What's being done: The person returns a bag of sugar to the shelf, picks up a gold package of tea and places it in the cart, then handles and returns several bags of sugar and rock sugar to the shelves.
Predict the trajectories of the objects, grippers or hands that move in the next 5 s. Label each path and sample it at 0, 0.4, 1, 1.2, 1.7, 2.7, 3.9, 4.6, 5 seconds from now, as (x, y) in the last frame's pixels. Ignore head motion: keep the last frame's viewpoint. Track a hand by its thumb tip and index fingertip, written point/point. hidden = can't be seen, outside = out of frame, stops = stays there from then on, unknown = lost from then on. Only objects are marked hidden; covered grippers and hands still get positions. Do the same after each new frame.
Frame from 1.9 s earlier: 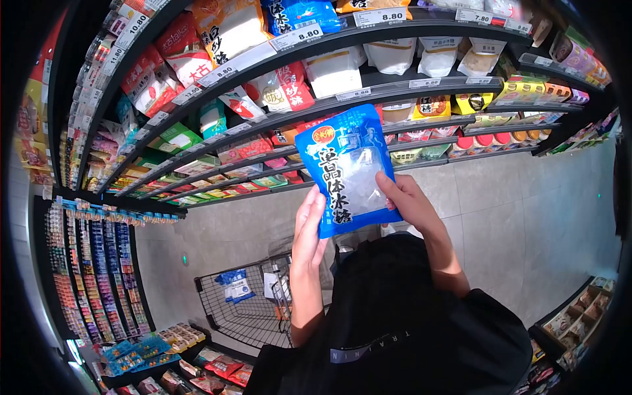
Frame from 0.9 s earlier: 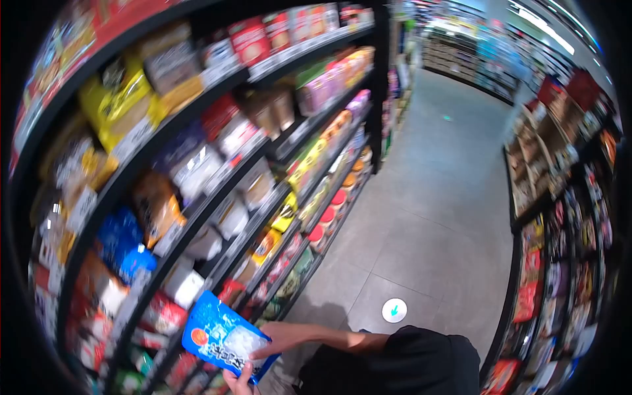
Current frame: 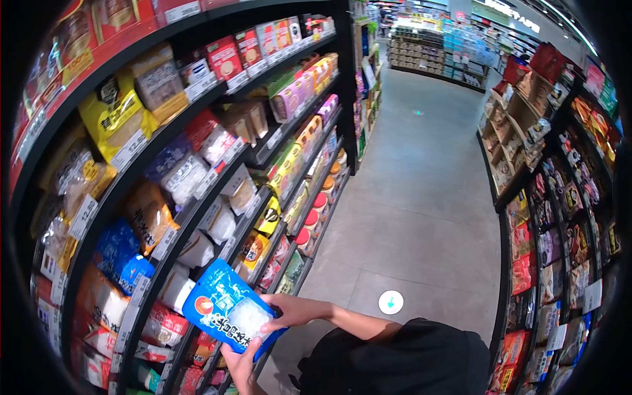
bright blue bag of rock sugar: (233, 311) (227, 311) (186, 311) (137, 278) (121, 257) (123, 247) (120, 264) stops
left hand: (257, 340)/(239, 326) (240, 336)/(230, 326) (194, 340)/(182, 329) (140, 306)/(128, 296) (112, 275)/(103, 273) (142, 330)/(138, 322) (120, 298)/(108, 279) outside outside
right hand: (264, 331)/(251, 313) (250, 322)/(245, 315) (205, 318)/(202, 308) (150, 282)/(148, 273) (119, 252)/(124, 238) (124, 243)/(129, 229) (126, 256)/(144, 246) outside outside

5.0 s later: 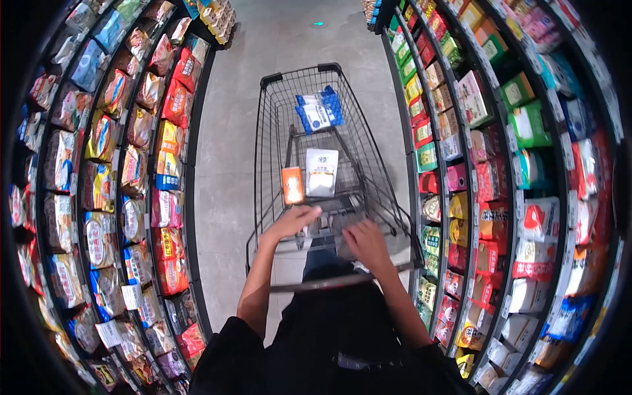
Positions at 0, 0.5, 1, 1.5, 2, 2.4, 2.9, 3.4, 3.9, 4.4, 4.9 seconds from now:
blue and white granulated sugar bag: (313, 113) (313, 113) (317, 110) (327, 100) (294, 48) (302, 21) (373, 32) (459, 82) (487, 118) (487, 126) (475, 128)
left hand: (320, 220)/(318, 213) (300, 123)/(289, 112) (301, 117)/(301, 105) (314, 106)/(312, 96) (284, 57)/(280, 56) (287, 35)/(280, 30) (356, 38)/(347, 33) (448, 84)/(446, 81) (482, 110)/(480, 113) (475, 119)/(478, 119) (470, 122)/(475, 121)
right hand: (347, 235)/(350, 232) (345, 226)/(348, 220) (343, 200)/(351, 202) (346, 173)/(351, 173) (359, 133)/(364, 141) (367, 103)/(372, 110) (391, 69)/(392, 66) (461, 103)/(468, 103) (493, 130)/(499, 130) (496, 131)/(496, 130) (487, 136)/(487, 135)

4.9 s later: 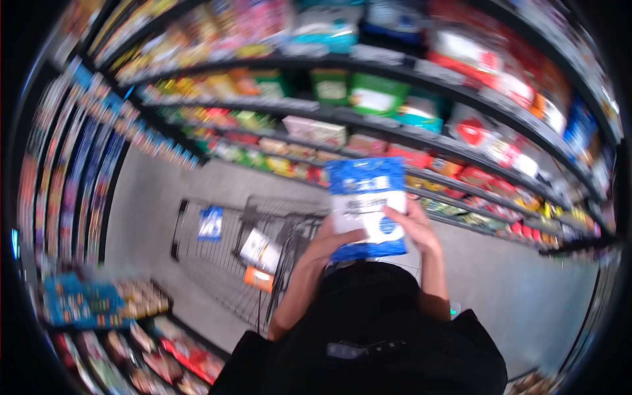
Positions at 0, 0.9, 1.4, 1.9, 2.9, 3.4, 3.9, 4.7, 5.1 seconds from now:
blue and white granulated sugar bag: (366, 208) (371, 200) (367, 191) (370, 85) (399, 26) (392, 27) stops
left hand: (364, 235)/(360, 207) (364, 232)/(361, 198) (362, 214)/(358, 189) (364, 97)/(356, 70) (386, 33)/(361, 7) (330, 77)/(319, 55) (254, 280)/(248, 275) (209, 231)/(204, 236) (207, 231)/(207, 235)
right hand: (384, 211)/(381, 200) (388, 207)/(386, 192) (388, 210)/(392, 177) (396, 108)/(403, 79) (379, 70)/(380, 34) (333, 131)/(323, 107) (279, 266)/(277, 264) (276, 268)/(271, 265) (275, 267)/(269, 263)

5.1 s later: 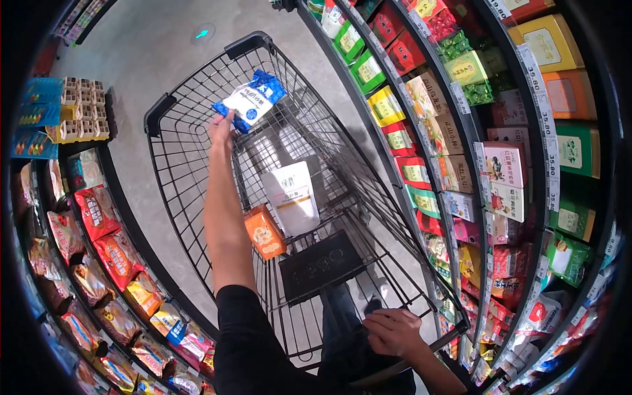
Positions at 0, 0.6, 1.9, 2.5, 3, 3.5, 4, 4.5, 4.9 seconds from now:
blue and white granulated sugar bag: (250, 102) (254, 120) (481, 382) (495, 376) (509, 373) (509, 373) (510, 368) hidden hidden
left hand: (233, 110)/(226, 113) (227, 135)/(222, 131) (472, 392)/(479, 369) (485, 386)/(491, 362) (503, 379)/(506, 361) (506, 378)/(507, 354) (501, 377)/(515, 351) unknown
right hand: (371, 332)/(368, 324) (370, 332)/(372, 327) (477, 392)/(494, 373) (486, 385)/(492, 371) (498, 384)/(504, 370) (498, 385)/(504, 372) (500, 378)/(504, 366) unknown

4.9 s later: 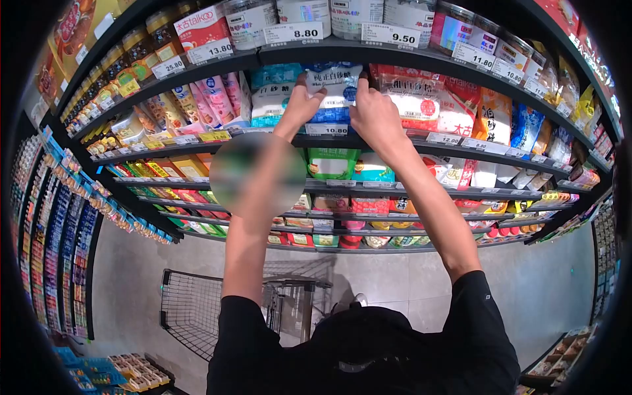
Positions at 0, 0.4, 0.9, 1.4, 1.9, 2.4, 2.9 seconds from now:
left hand: (324, 88)/(308, 72) (333, 104)/(302, 74) (337, 110)/(330, 88) (345, 108)/(327, 83) (282, 256)/(267, 234) (241, 351)/(242, 351) (252, 317)/(247, 323)
right hand: (356, 107)/(365, 95) (360, 113)/(358, 103) (362, 118)/(359, 115) (360, 113)/(360, 111) (315, 158)/(312, 148) (254, 334)/(251, 333) (258, 310)/(260, 300)

